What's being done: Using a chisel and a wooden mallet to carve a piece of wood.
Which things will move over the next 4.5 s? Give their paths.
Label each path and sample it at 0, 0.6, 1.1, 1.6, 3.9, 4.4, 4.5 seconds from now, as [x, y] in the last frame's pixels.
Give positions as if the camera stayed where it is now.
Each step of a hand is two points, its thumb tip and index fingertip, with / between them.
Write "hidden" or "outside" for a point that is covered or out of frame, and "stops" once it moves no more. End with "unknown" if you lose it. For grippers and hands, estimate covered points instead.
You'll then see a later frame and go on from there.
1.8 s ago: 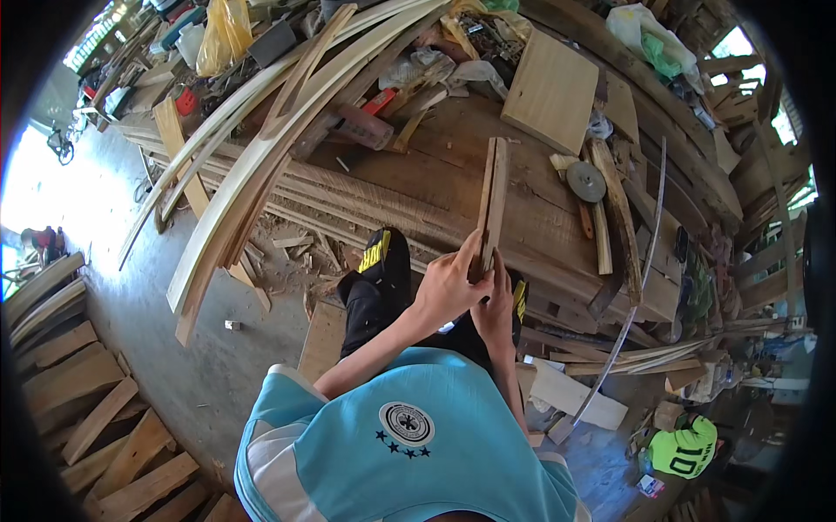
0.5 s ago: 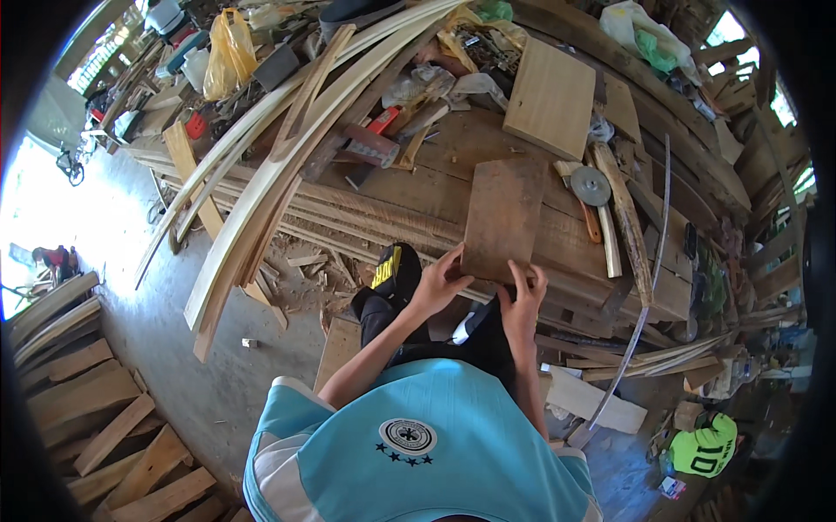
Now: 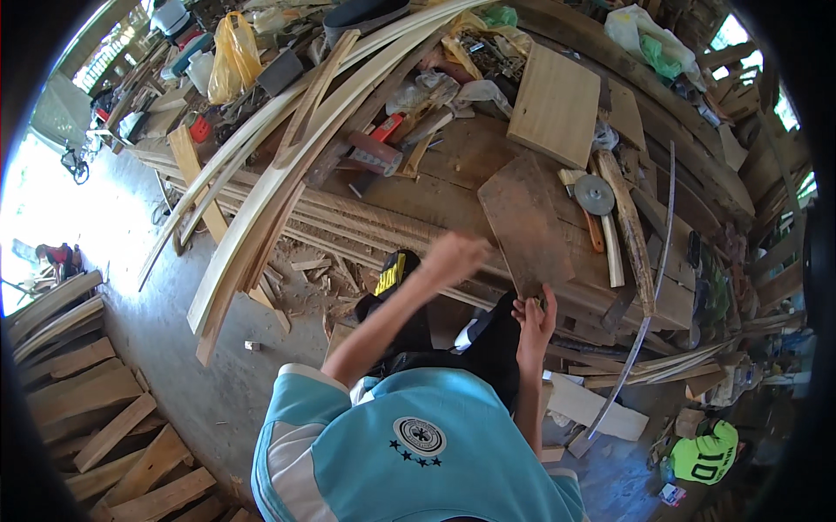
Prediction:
dark brown wooden board: [526, 224] [546, 238] stops
L-shaped wooden try square: [411, 170] [427, 192] [441, 223] [406, 221] stops
curled reddish sandpaper: [374, 154] [374, 154] [374, 154] hidden hidden [334, 319] [317, 321]
left hand: [480, 257]/[482, 241] [422, 209]/[417, 200] [447, 231]/[441, 215] [439, 279]/[433, 253] [392, 315]/[391, 312] [344, 334]/[344, 332] [326, 338]/[327, 332]
right hand: [531, 302]/[544, 287] [547, 295]/[539, 290] [548, 302]/[538, 298] [464, 300]/[462, 295] unknown

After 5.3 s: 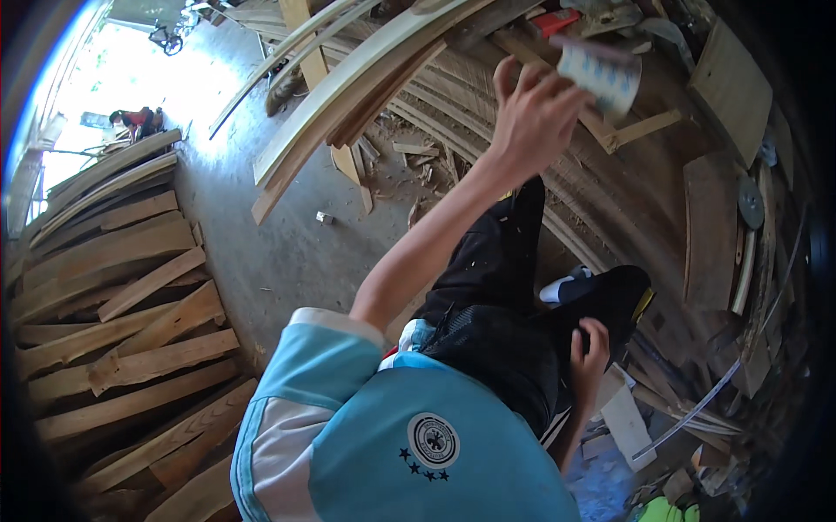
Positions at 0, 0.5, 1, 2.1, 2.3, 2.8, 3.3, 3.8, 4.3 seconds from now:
curled reddish sandpaper: [600, 74] [563, 52] [582, 51] [639, 69] [639, 65] [686, 91] stops
long flat wood strip: [499, 18] [499, 18] [499, 18] [499, 18] [499, 18] [499, 18] outside [571, 20] [575, 42]
extended tape measure: [738, 361] [738, 361] [738, 361] [738, 361] [738, 361] [738, 361] [738, 361] [738, 361] [771, 331]
left hand: [573, 112]/[587, 104] [554, 75]/[558, 56] [571, 73]/[576, 63] [620, 89]/[629, 75] [624, 85]/[631, 72] [568, 52]/[567, 31] [482, 34]/[470, 24] [492, 92]/[502, 45] [398, 163]/[421, 78]
right hand: [579, 330]/[583, 319] [571, 327]/[573, 325] [573, 317]/[575, 315] [567, 306]/[571, 304] [580, 302]/[583, 299] [607, 291]/[605, 289] [604, 288]/[603, 288] [641, 324]/[646, 319] [746, 324]/[754, 326]

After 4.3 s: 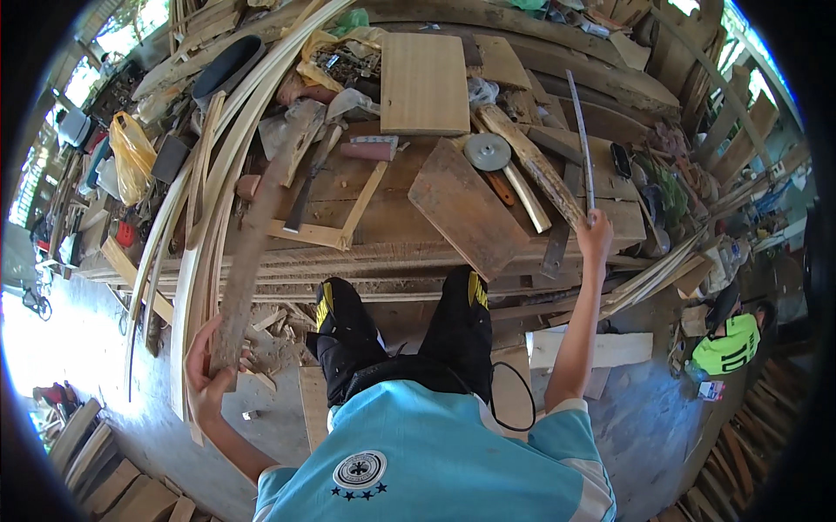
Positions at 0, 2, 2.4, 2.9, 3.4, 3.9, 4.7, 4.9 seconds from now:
long flat wood strip: [257, 228] [254, 133] [260, 213] [275, 198] [314, 203] [317, 188] [412, 204] [453, 192]
rough wooden club mallet: [534, 164] [524, 214] [533, 258] [496, 253] [512, 199] [522, 192] stops
extended tape measure: [590, 202] hidden [586, 228] stops
right hand: [578, 216]/[589, 207] [511, 297]/[555, 233] [523, 305]/[552, 272] [485, 295]/[519, 261] [507, 223]/[534, 197] [472, 239]/[486, 198] [391, 267]/[395, 255] [425, 250]/[427, 245]

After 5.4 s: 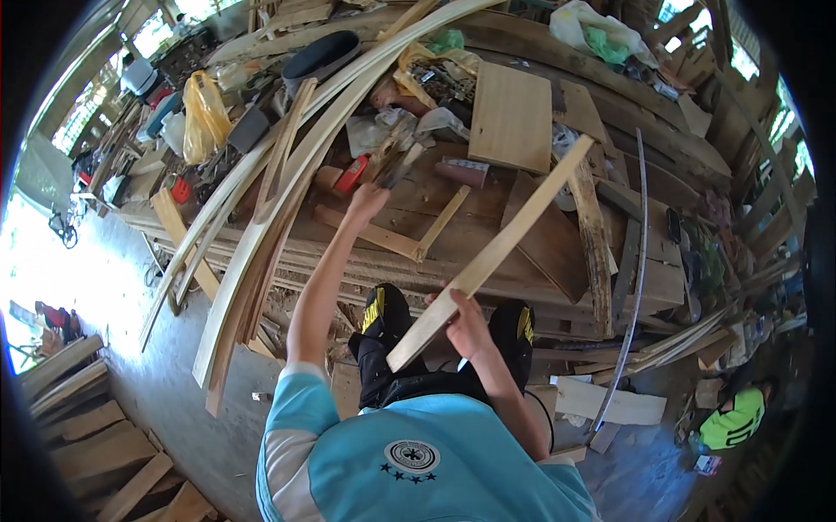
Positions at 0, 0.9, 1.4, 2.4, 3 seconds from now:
wooden-handled chisel: [389, 180] [268, 313] [402, 311] [398, 159] [463, 150]
long flat wood strip: [498, 248] [394, 249] [452, 227] [452, 227] [440, 231]
left hand: [388, 193]/[383, 201] [304, 315]/[300, 302] [428, 324]/[428, 313] [375, 120]/[383, 138] [429, 135]/[426, 145]
right hand: [455, 290]/[445, 285] [375, 265]/[373, 271] [450, 223]/[450, 236] [447, 313]/[473, 284] [437, 315]/[466, 285]

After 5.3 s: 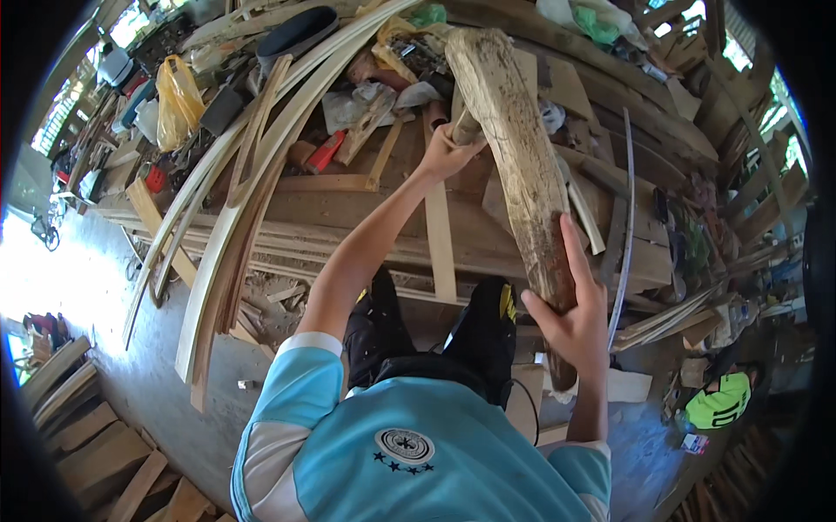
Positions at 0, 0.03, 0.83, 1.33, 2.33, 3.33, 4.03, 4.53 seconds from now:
wooden-handled chisel: [461, 133] [464, 131] [484, 134] [459, 125] [437, 117] [442, 132] [399, 151] [468, 120]
rough wooden club mallet: [525, 183] [539, 176] [620, 165] [578, 147] [645, 177] [466, 101] [598, 228] [589, 265]
left hand: [487, 141]/[476, 147] [487, 139]/[477, 144] [502, 145]/[490, 147] [480, 135]/[470, 139] [469, 129]/[454, 135] [465, 132]/[461, 137] [437, 149]/[421, 156] [490, 133]/[480, 139]
right hand: [537, 294]/[573, 215] [542, 292]/[583, 213] [573, 266]/[651, 194] [558, 262]/[602, 186] [599, 266]/[662, 202] [539, 223]/[570, 142] [523, 295]/[548, 275] [537, 333]/[563, 313]

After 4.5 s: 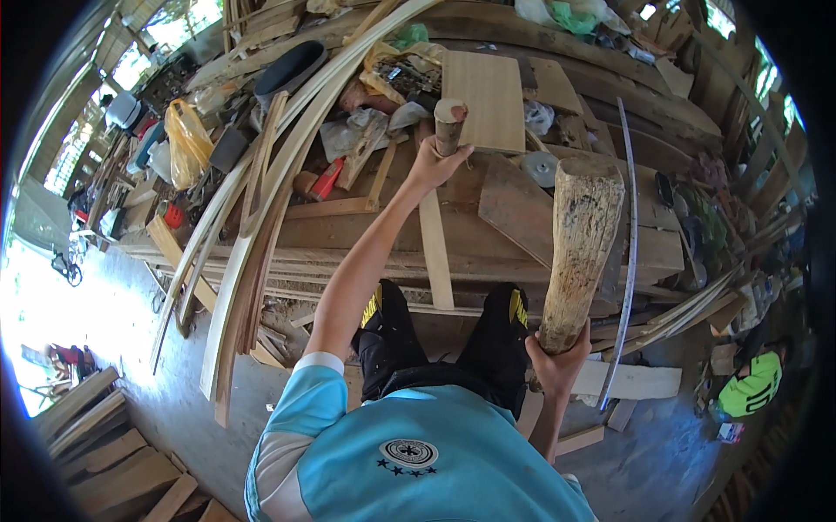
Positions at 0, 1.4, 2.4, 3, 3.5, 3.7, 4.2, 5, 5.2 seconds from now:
wooden-handled chisel: [447, 138] [452, 157] [488, 182] [467, 184] [482, 203] [471, 216] [450, 212] [331, 194] [324, 206]
rough wooden club mallet: [576, 261] [589, 160] [594, 181] [542, 191] [612, 316] [532, 258] [549, 294] [531, 315] [527, 313]
left hand: [469, 147]/[462, 155] [472, 165]/[466, 166] [487, 189]/[471, 183] [476, 186]/[460, 181] [482, 207]/[469, 197] [475, 212]/[461, 202] [460, 206]/[447, 206] [319, 172]/[325, 186] [303, 188]/[311, 201]
right hand: [536, 337]/[561, 314] [540, 249]/[575, 214] [530, 284]/[544, 265] [513, 298]/[534, 268] [510, 312]/[520, 295] [501, 312]/[509, 302] [514, 349]/[526, 327] [521, 371]/[534, 352] [519, 370]/[533, 349]

